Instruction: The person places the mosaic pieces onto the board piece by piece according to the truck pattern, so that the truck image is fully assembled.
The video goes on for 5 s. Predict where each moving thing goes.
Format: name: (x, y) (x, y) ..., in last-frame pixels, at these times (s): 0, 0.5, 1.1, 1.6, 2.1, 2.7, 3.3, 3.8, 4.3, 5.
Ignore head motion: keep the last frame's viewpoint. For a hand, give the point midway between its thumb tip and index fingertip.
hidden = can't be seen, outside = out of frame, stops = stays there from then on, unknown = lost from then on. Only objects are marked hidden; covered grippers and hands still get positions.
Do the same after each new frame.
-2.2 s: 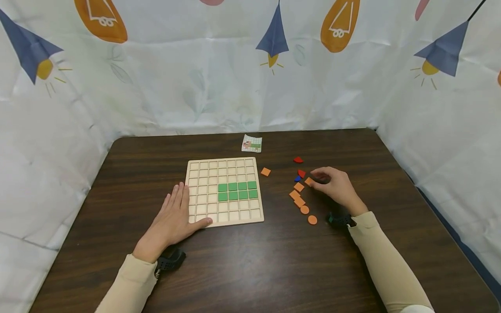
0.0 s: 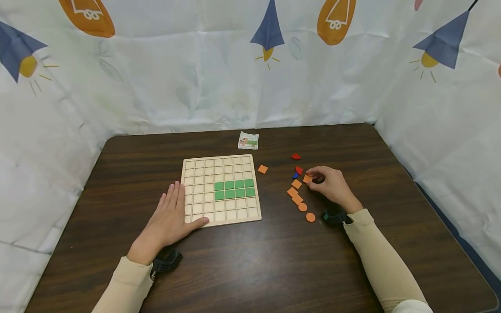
orange square tile: (308, 179) (307, 178) (304, 174) (291, 172) (269, 173) (246, 177) (228, 185) (219, 191) (212, 194) (208, 196)
right hand: (301, 179) (299, 178) (296, 175) (283, 174) (261, 175) (237, 179) (219, 187) (208, 194) (199, 197) (196, 199)

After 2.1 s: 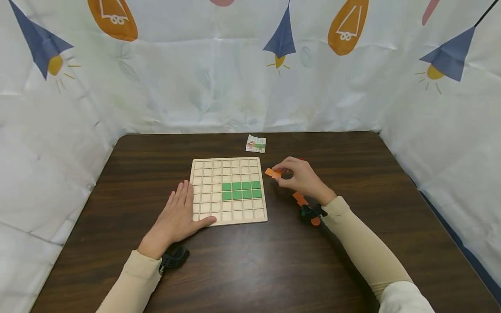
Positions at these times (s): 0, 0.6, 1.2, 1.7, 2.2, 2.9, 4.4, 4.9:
orange square tile: (276, 176) (254, 178) (236, 186) (227, 191) (220, 194) stops
right hand: (268, 177) (245, 179) (228, 187) (216, 193) (208, 196) (205, 198) (247, 184) (268, 185)

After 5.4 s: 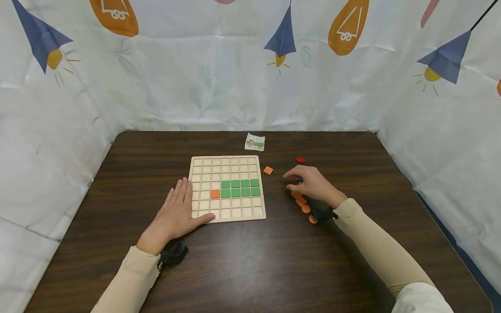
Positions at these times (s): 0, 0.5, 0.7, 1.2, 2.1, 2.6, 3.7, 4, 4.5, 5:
orange square tile: (300, 186) (300, 186) (300, 186) (302, 186) (301, 186) (298, 182) (271, 175) (262, 175) (244, 179) (230, 182)
right hand: (279, 184) (288, 187) (290, 188) (295, 188) (294, 188) (290, 183) (264, 177) (254, 177) (235, 180) (221, 184)

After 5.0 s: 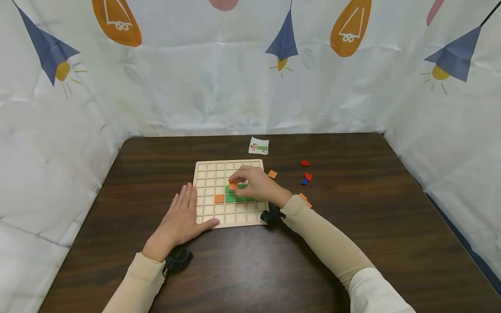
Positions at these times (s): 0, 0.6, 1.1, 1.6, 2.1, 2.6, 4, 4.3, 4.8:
orange square tile: (233, 186) (227, 187) (222, 188) stops
right hand: (224, 188) (217, 188) (211, 190) (208, 191) (208, 191) (217, 186) (264, 187) (273, 189) (285, 193)

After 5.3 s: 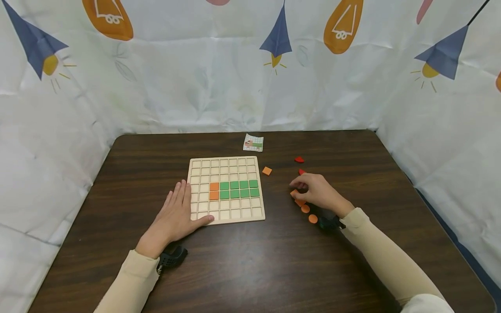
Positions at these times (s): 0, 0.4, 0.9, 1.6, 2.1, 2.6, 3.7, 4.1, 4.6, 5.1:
orange square tile: (294, 194) (295, 194) (294, 193) (295, 191) (295, 191) (296, 191) (294, 191) (294, 187) (287, 184) (277, 179)
right hand: (284, 193) (286, 194) (286, 192) (286, 193) (286, 193) (286, 192) (285, 192) (285, 189) (278, 185) (269, 180)

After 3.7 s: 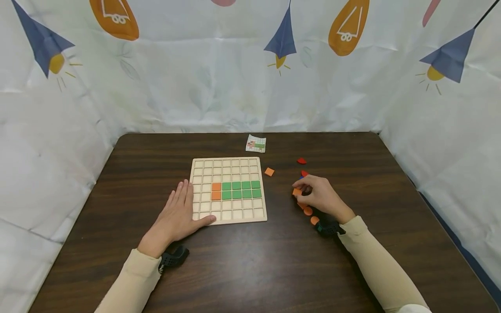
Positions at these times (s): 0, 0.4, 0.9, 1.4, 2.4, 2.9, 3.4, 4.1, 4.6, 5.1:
orange square tile: (297, 192) (296, 188) (290, 185) (280, 180) (256, 175) (245, 176) (238, 173) (224, 174) (219, 176) (216, 176)
right hand: (288, 194) (287, 191) (281, 186) (271, 181) (246, 177) (236, 177) (226, 175) (212, 176) (206, 178) (203, 180)

